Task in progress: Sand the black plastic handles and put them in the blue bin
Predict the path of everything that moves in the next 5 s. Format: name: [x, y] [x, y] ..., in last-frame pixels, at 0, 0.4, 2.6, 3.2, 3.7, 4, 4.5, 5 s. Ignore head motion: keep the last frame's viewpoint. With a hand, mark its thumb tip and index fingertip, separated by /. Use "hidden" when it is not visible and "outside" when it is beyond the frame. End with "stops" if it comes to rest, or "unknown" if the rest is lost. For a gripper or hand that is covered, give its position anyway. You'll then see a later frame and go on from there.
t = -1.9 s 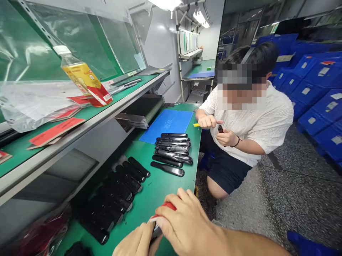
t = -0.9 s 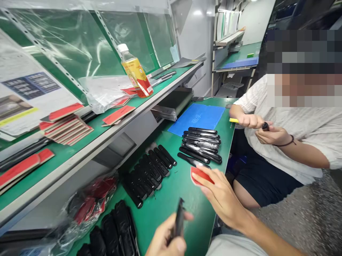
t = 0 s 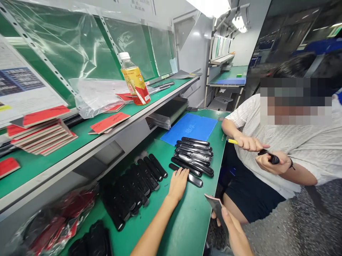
red-backed sanding pad: [216, 210] [233, 215] [199, 193] [215, 237] [209, 249] [208, 247] [218, 209] [208, 200]
black plastic handle: [186, 176] [188, 197] outside [144, 215] [148, 218] [143, 233] [153, 226] [150, 221]
left hand: [182, 179]/[188, 172] [191, 205]/[193, 199] [174, 250]/[174, 220] [132, 200]/[129, 202] [139, 199]/[136, 207] [135, 207]/[136, 217] [148, 201]/[148, 213] [143, 199]/[136, 213]
right hand: [223, 207]/[210, 202] [243, 209]/[226, 206] [199, 195]/[190, 189] [219, 215]/[202, 204] outside/[208, 234] [199, 254]/[213, 238] [200, 213]/[220, 215] [202, 204]/[215, 196]

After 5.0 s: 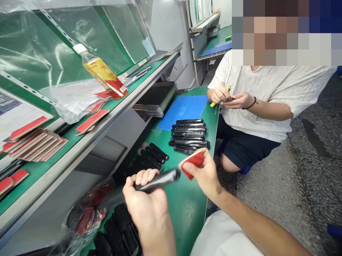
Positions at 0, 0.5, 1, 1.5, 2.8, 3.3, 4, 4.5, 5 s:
red-backed sanding pad: [192, 164] [197, 200] [194, 183] [196, 175] outside [205, 229] [185, 238] [206, 153] [186, 217]
black plastic handle: [143, 188] [153, 186] [145, 191] [147, 194] [158, 184] [162, 181] [171, 187] [164, 206] [173, 202]
left hand: [137, 174]/[133, 185] [141, 168]/[138, 176] [134, 171]/[131, 176] [128, 168]/[130, 173] [146, 159]/[155, 151] [151, 157]/[159, 150] [163, 163]/[175, 155] [160, 185]/[167, 184] [174, 181]/[171, 172]
right hand: [186, 167]/[200, 160] [194, 203]/[193, 182] [189, 188]/[195, 176] [189, 164]/[190, 161] outside outside/[205, 243] outside [213, 140]/[197, 146] [193, 246]/[175, 220]

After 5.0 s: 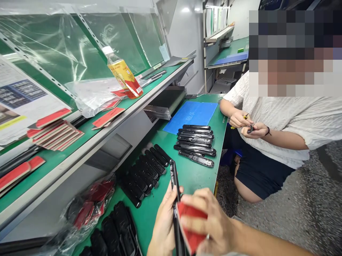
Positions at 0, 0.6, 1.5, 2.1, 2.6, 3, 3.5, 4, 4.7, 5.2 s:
red-backed sanding pad: [192, 225] [212, 175] [203, 202] [198, 186] [185, 231] [204, 160] [200, 177] [213, 177] [216, 192] [191, 173]
black plastic handle: [176, 208] [157, 204] [157, 184] [161, 202] [174, 196] [150, 232] outside hidden hidden hidden
black plastic handle: [196, 159] [196, 159] [196, 159] [196, 159] [196, 159] [196, 159] [196, 159] [194, 159] [174, 192] [172, 191]
left hand: [180, 186]/[176, 176] [150, 177]/[160, 171] [150, 171]/[148, 175] [151, 169]/[167, 165] [168, 179]/[174, 170] [143, 220]/[158, 203] [94, 242]/[95, 240] [189, 167]/[196, 157] [172, 175]/[173, 169] unknown
right hand: outside/[181, 227] [215, 165]/[200, 162] [205, 198]/[195, 180] [195, 177]/[193, 172] [187, 255]/[175, 243] [204, 165]/[198, 155] [204, 182]/[198, 175] [218, 180]/[210, 173] [223, 186]/[208, 177] [198, 189]/[186, 180]

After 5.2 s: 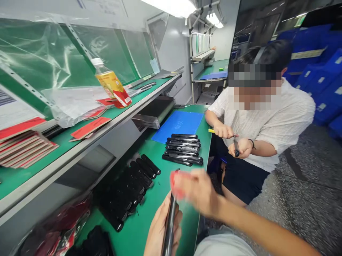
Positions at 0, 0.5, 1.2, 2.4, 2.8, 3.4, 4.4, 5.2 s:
red-backed sanding pad: [178, 184] [190, 179] [174, 236] [194, 162] [202, 205] [200, 174] [203, 213] outside
black plastic handle: [159, 206] [156, 206] [170, 205] hidden [163, 217] [132, 211] [142, 211] [152, 210]
right hand: [184, 200]/[173, 192] [198, 182]/[184, 175] outside/[164, 251] [195, 170]/[188, 159] [207, 231]/[195, 199] [204, 181]/[192, 166] [214, 202]/[186, 192] outside

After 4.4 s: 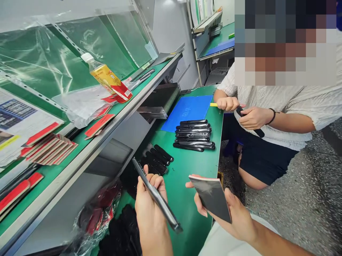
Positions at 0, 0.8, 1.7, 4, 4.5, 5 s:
red-backed sanding pad: [212, 198] outside [193, 189] [190, 174] [204, 182] [184, 255]
black plastic handle: [157, 195] [165, 194] [153, 184] [130, 200] [167, 194] [176, 195]
left hand: [143, 175]/[145, 165] [152, 170]/[156, 167] [147, 169]/[147, 160] [131, 185]/[125, 193] [168, 174]/[168, 165] [176, 173]/[177, 169]
right hand: [223, 187]/[194, 178] outside [208, 208]/[190, 186] [186, 181]/[178, 176] [206, 193]/[196, 175] outside

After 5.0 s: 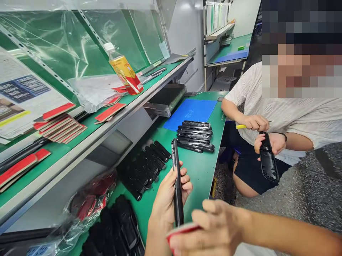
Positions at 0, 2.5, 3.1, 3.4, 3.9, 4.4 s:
red-backed sanding pad: [183, 235] [189, 158] [191, 178] [192, 178] [206, 177] [226, 180]
black plastic handle: [177, 185] hidden [98, 243] [106, 224] hidden hidden
right hand: [193, 243]/[176, 239] [195, 162]/[185, 156] [192, 181]/[189, 178] [194, 178]/[189, 176] [212, 174]/[205, 179] [232, 176]/[222, 184]

